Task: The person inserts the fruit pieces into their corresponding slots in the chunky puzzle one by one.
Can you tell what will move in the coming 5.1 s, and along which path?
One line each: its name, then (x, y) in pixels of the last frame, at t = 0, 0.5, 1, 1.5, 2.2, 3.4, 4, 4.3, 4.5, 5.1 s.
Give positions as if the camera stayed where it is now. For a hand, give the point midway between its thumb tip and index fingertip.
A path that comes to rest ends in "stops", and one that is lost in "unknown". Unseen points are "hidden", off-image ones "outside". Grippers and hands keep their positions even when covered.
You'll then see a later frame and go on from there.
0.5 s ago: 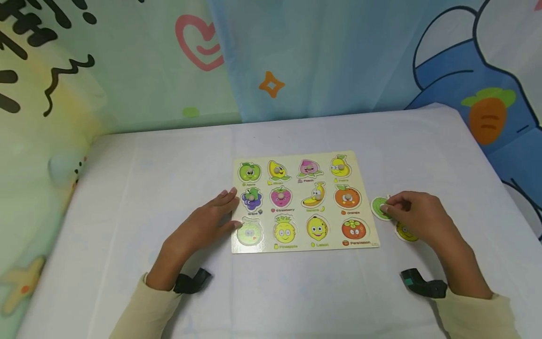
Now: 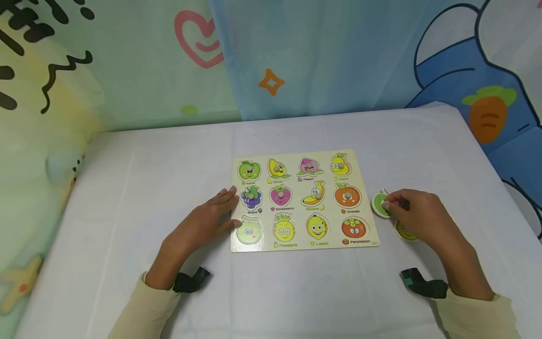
green watermelon puzzle piece: (383, 204) (366, 195) (325, 203) (282, 216) (252, 229) stops
right hand: (391, 203) (373, 193) (335, 201) (293, 214) (264, 226) (261, 226) (266, 227) (274, 224) (280, 221) (317, 217)

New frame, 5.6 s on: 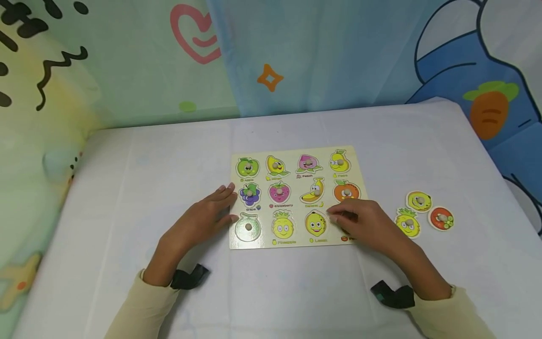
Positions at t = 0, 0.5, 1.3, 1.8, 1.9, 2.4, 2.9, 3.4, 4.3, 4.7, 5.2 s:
yellow pineapple puzzle piece: (407, 223) (407, 223) (407, 223) (406, 223) (404, 222) (382, 214) (359, 211) (338, 215) (293, 226) (285, 225) (285, 224)
right hand: (337, 216) (376, 212) (418, 215) (410, 222) (409, 221) (390, 210) (368, 208) (346, 213) (302, 224) (295, 223) (293, 221)

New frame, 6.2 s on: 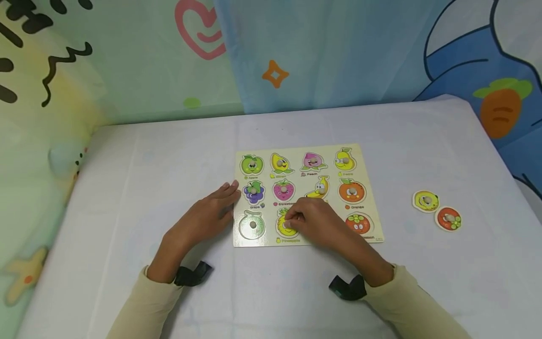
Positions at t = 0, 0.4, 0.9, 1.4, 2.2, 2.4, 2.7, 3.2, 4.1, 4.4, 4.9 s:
yellow lemon puzzle piece: (426, 201) (426, 201) (426, 201) (426, 201) (426, 201) (426, 201) (426, 201) (423, 201) (409, 201) (399, 201) (380, 203)
right hand: (297, 221) (297, 220) (301, 219) (312, 215) (377, 199) (394, 195) (422, 193) (432, 197) (417, 198) (407, 197) (390, 200)

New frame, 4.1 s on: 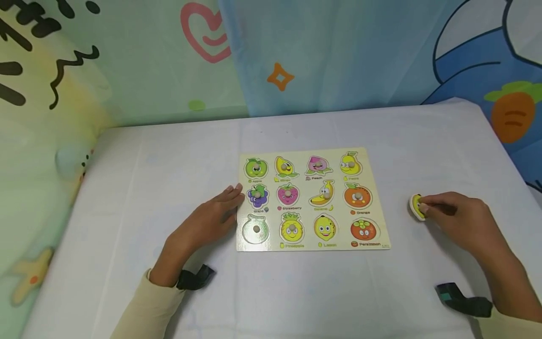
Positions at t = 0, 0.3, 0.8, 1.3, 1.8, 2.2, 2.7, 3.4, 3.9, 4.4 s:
yellow lemon puzzle piece: (418, 207) (407, 207) (387, 209) (352, 223) (331, 227) (328, 226) stops
right hand: (426, 204) (415, 203) (397, 206) (360, 219) (341, 225) (339, 226) (335, 227) (332, 227) (338, 227) (351, 231)

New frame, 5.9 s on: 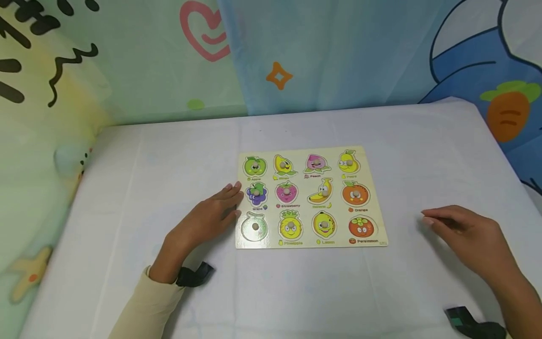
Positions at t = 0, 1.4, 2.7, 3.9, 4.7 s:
red persimmon puzzle piece: hidden (453, 224) (411, 215) (365, 224) (361, 224)
right hand: (431, 215) (461, 223) (418, 214) (373, 228) (369, 229)

